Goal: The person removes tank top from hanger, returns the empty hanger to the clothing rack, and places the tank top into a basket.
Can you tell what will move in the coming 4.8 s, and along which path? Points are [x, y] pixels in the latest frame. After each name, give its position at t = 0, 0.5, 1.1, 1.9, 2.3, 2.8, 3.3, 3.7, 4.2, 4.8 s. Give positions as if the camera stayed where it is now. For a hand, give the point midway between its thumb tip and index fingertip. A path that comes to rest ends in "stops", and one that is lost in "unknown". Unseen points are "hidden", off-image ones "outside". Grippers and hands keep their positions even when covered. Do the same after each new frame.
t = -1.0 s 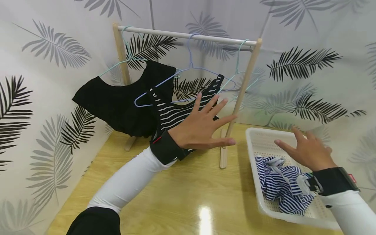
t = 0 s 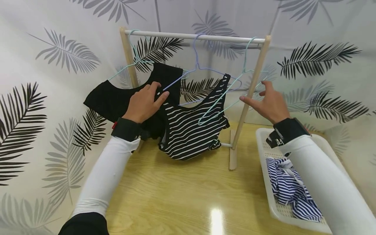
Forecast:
black and white striped tank top: [194, 129] [193, 129] [191, 126] [182, 121] [170, 137] [151, 159] [136, 180] [160, 176] [188, 164] [195, 155]
blue wire hanger: [197, 84] [197, 83] [193, 81] [186, 77] [169, 93] [149, 120] [138, 132] [171, 129] [200, 119] [200, 114]
left hand: [167, 92] [168, 94] [165, 90] [148, 89] [126, 107] [96, 133] [81, 144] [118, 135] [151, 126] [152, 126]
right hand: [247, 92] [244, 89] [246, 88] [245, 89] [245, 89] [245, 88] [245, 88] [251, 86] [245, 108] [255, 117]

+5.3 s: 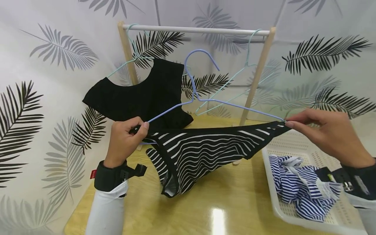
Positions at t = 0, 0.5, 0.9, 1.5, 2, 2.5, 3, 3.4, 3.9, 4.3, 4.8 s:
black and white striped tank top: [200, 151] [214, 157] [209, 169] [198, 173] [197, 173] [194, 177] stops
blue wire hanger: [200, 116] [212, 106] [220, 109] [227, 118] [221, 118] [230, 133] [244, 139] [255, 135] [258, 137] [269, 133] [277, 134]
left hand: [151, 128] [161, 124] [167, 127] [172, 129] [168, 130] [173, 138] [179, 139] [176, 132] [172, 137] [167, 135] [170, 139]
right hand: [283, 124] [300, 137] [270, 147] [226, 158] [228, 154] [252, 128] [265, 137] [276, 135] [280, 137] [292, 135] [299, 136]

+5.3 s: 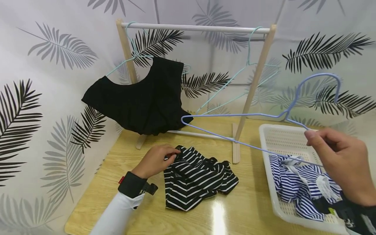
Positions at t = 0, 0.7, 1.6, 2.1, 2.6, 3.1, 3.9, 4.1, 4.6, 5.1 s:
blue wire hanger: [277, 133] [269, 132] [242, 142] [234, 142] [227, 136] [208, 107] [168, 73] [172, 73] [195, 61] [204, 66]
left hand: [180, 152] [177, 150] [191, 134] [191, 141] [182, 135] [162, 122] [136, 100] [143, 96] [165, 77] [178, 76]
right hand: [298, 136] [291, 136] [264, 140] [255, 137] [250, 131] [273, 97] [252, 80] [250, 82] [249, 84] [249, 85]

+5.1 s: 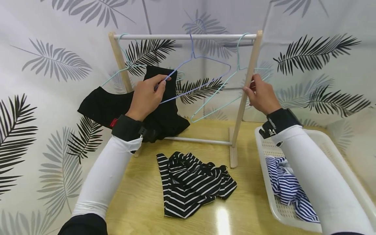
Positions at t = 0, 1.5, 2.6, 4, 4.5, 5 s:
blue wire hanger: [195, 72] [203, 82] stops
left hand: [170, 83] [173, 93] [180, 115] [203, 168] [203, 172] [204, 174]

